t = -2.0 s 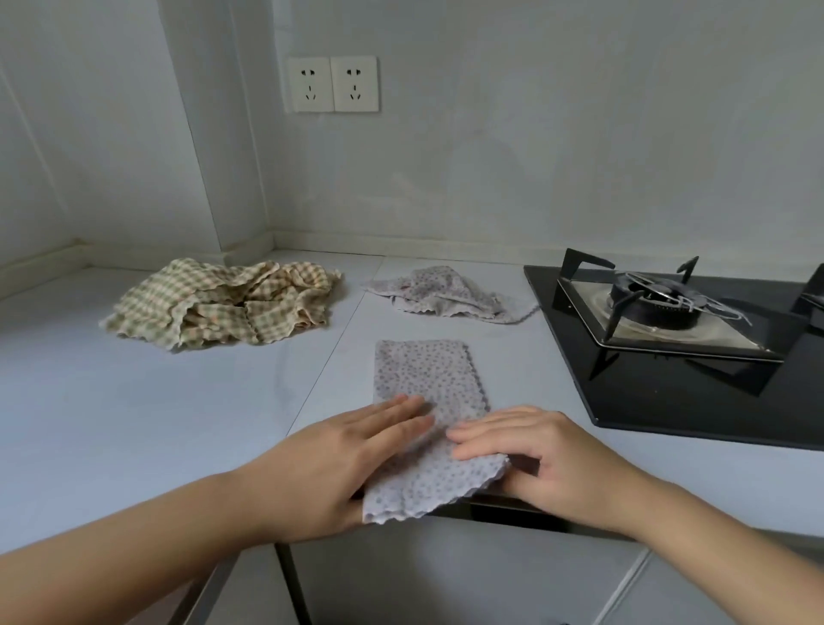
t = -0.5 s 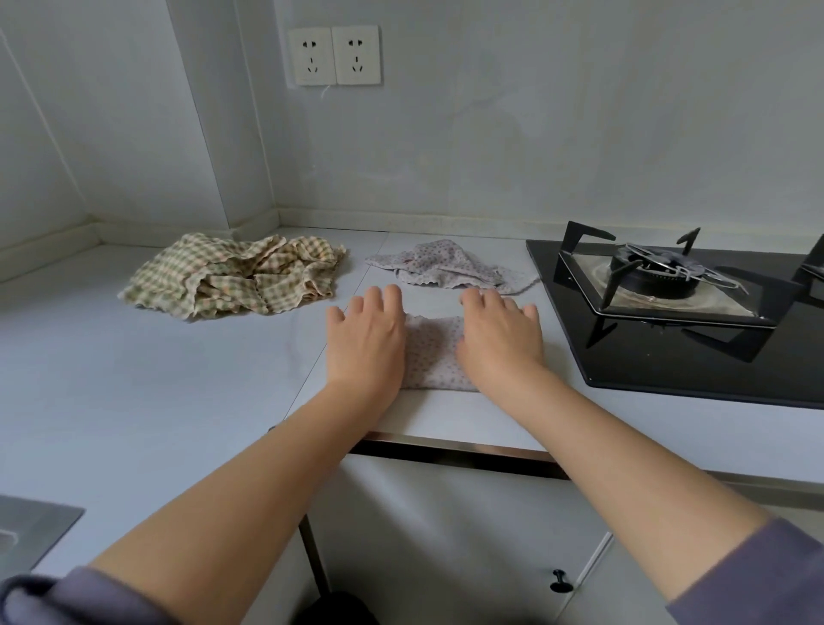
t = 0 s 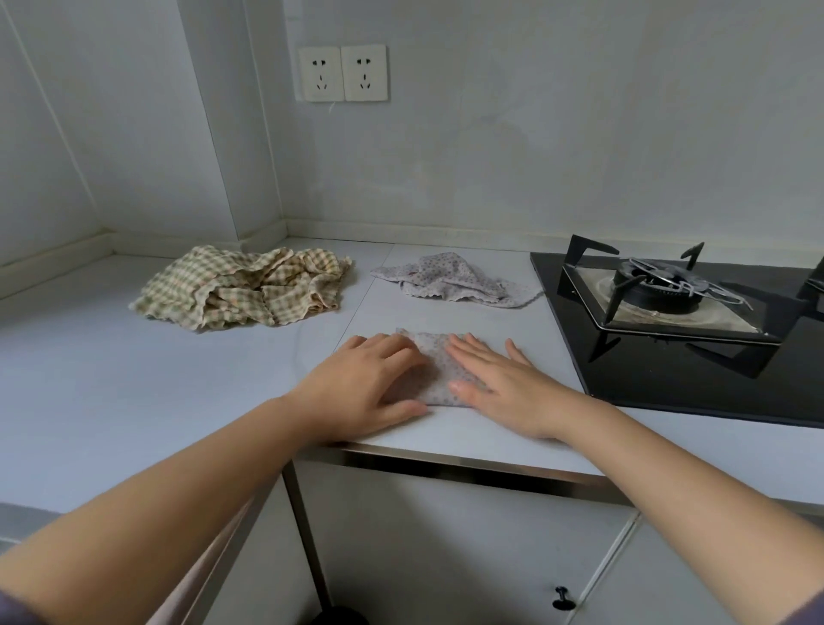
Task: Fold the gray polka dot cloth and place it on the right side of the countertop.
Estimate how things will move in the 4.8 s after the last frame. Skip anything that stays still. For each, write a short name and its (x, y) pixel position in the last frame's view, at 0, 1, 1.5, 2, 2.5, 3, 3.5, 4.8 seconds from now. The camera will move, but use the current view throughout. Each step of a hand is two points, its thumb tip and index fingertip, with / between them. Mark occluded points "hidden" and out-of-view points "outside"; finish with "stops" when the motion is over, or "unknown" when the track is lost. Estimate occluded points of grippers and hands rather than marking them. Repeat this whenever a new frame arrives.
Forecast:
gray polka dot cloth: (435, 369) (659, 55) outside outside outside outside outside outside
left hand: (431, 393)/(427, 354) (581, 66)/(587, 87) outside outside outside outside outside outside
right hand: (445, 381)/(444, 333) (684, 52)/(696, 75) outside outside outside outside outside outside

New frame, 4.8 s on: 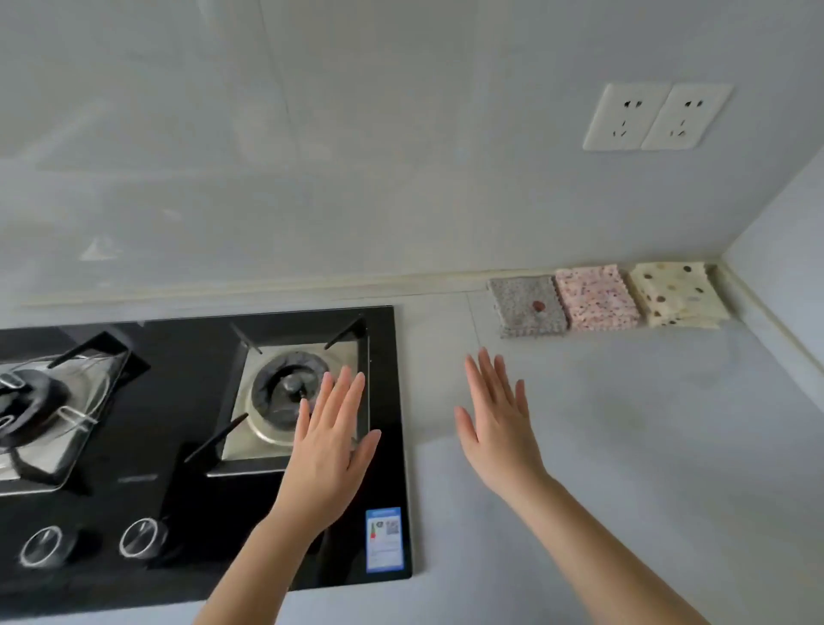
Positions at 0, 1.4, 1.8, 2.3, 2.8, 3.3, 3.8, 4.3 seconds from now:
left hand: (374, 428)/(359, 371) outside outside outside outside outside outside outside
right hand: (461, 405)/(466, 360) outside outside outside outside outside outside outside

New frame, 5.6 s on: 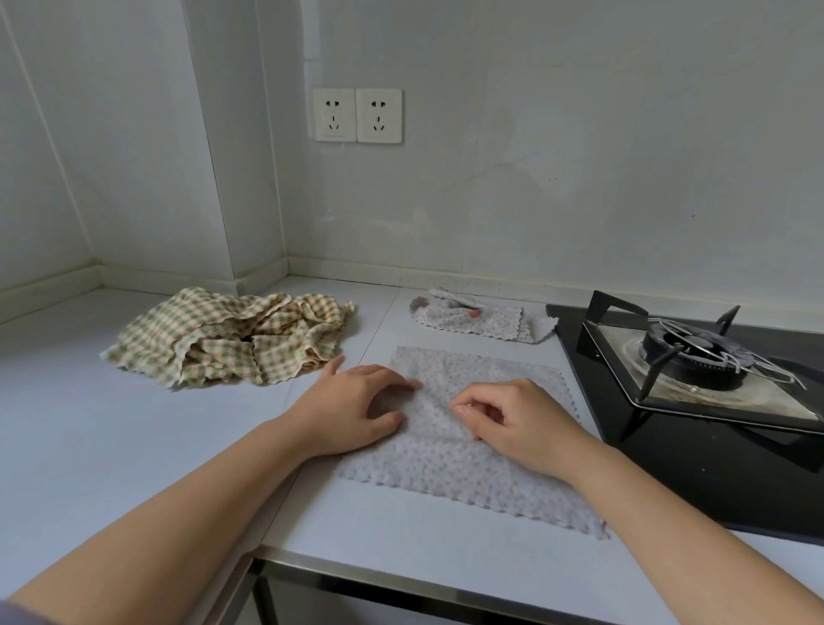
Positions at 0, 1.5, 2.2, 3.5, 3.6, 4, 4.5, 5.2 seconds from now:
gray polka dot cloth: (457, 429) (444, 404) (445, 404) (450, 404) (450, 399) (450, 402) (446, 387) (453, 405)
left hand: (407, 412)/(411, 379) (345, 356)/(331, 384) (347, 358)/(343, 371) (423, 431)/(414, 417) (420, 409)/(410, 404) (370, 381)/(395, 368) (407, 354)/(380, 386) (443, 409)/(439, 391)
right hand: (456, 410)/(448, 416) (527, 366)/(555, 388) (533, 370)/(542, 392) (506, 401)/(463, 363) (499, 416)/(455, 365) (462, 423)/(435, 399) (474, 365)/(478, 394) (502, 399)/(465, 372)

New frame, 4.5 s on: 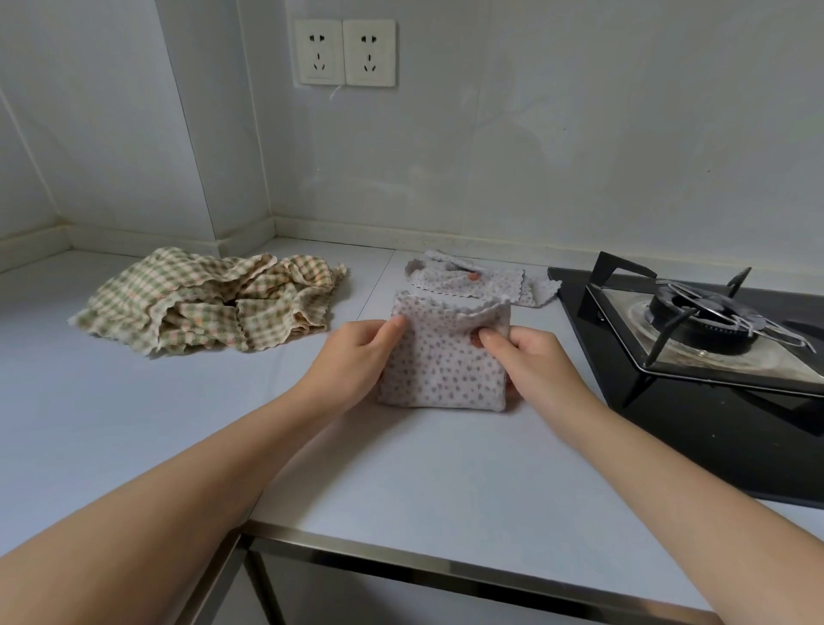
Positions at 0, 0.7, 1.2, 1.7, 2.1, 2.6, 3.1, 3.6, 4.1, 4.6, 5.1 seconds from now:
gray polka dot cloth: (445, 353) (453, 371) (451, 370) (435, 358) (434, 357) (426, 362) (429, 359) (442, 348) (467, 332) (722, 186) outside
left hand: (403, 317)/(375, 352) (442, 376)/(438, 356) (410, 388)/(427, 379) (427, 397)/(428, 376) (402, 391)/(432, 360) (408, 398)/(430, 352) (439, 388)/(426, 379) (407, 355)/(412, 346) (414, 261)/(416, 298) (653, 104)/(664, 137) outside
right hand: (475, 329)/(479, 360) (504, 365)/(465, 336) (523, 365)/(484, 365) (487, 374)/(473, 364) (484, 364)/(476, 367) (478, 385)/(480, 392) (462, 391)/(443, 357) (474, 362)/(470, 353) (513, 288)/(502, 292) (801, 141)/(791, 167) outside

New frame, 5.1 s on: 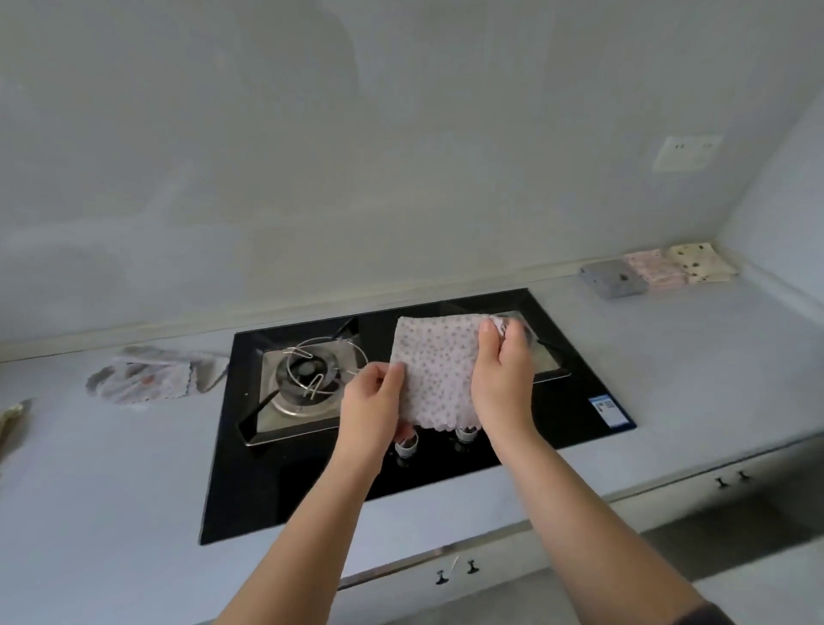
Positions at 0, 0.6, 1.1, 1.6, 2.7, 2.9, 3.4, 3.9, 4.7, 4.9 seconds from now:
gray polka dot cloth: (440, 371) (617, 314) (638, 303) (620, 271) (601, 284) (608, 275) (614, 276) (614, 276) hidden hidden
left hand: (398, 356)/(407, 375) (586, 288)/(624, 306) (627, 288)/(635, 294) (604, 260)/(606, 273) (604, 285)/(588, 282) (609, 275)/(590, 262) (610, 322)/(594, 302) (428, 397)/(413, 376) (122, 420)/(128, 405) (113, 409)/(129, 384)
right hand: (489, 319)/(480, 339) (617, 322)/(611, 326) (652, 276)/(640, 287) (634, 251)/(635, 261) (614, 280)/(608, 278) (621, 266)/(611, 261) (625, 311)/(616, 289) (460, 368)/(445, 341) (173, 372)/(169, 361) (159, 386)/(162, 360)

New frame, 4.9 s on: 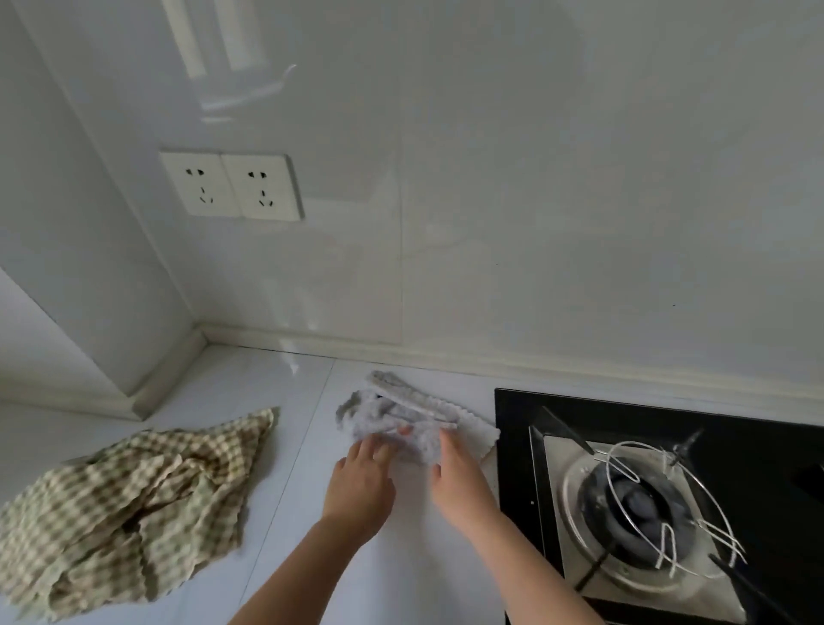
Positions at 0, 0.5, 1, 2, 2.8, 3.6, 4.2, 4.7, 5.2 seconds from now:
gray polka dot cloth: (412, 420) (410, 423) (403, 471) (362, 568) (363, 573) (355, 541) (362, 526) (358, 541) (363, 569)
left hand: (383, 474)/(398, 439) (389, 475)/(394, 453) (370, 514)/(389, 480) (301, 607)/(325, 551) (302, 581)/(307, 542) (327, 600)/(319, 584) (276, 578)/(297, 552) (255, 546)/(237, 575) (256, 563)/(244, 592)
right hand: (436, 459)/(437, 418) (420, 478)/(422, 458) (411, 531)/(414, 500) (403, 574)/(407, 546) (425, 565)/(425, 528) outside/(356, 551) (424, 575)/(402, 543) (434, 560)/(423, 569) (438, 562)/(458, 603)

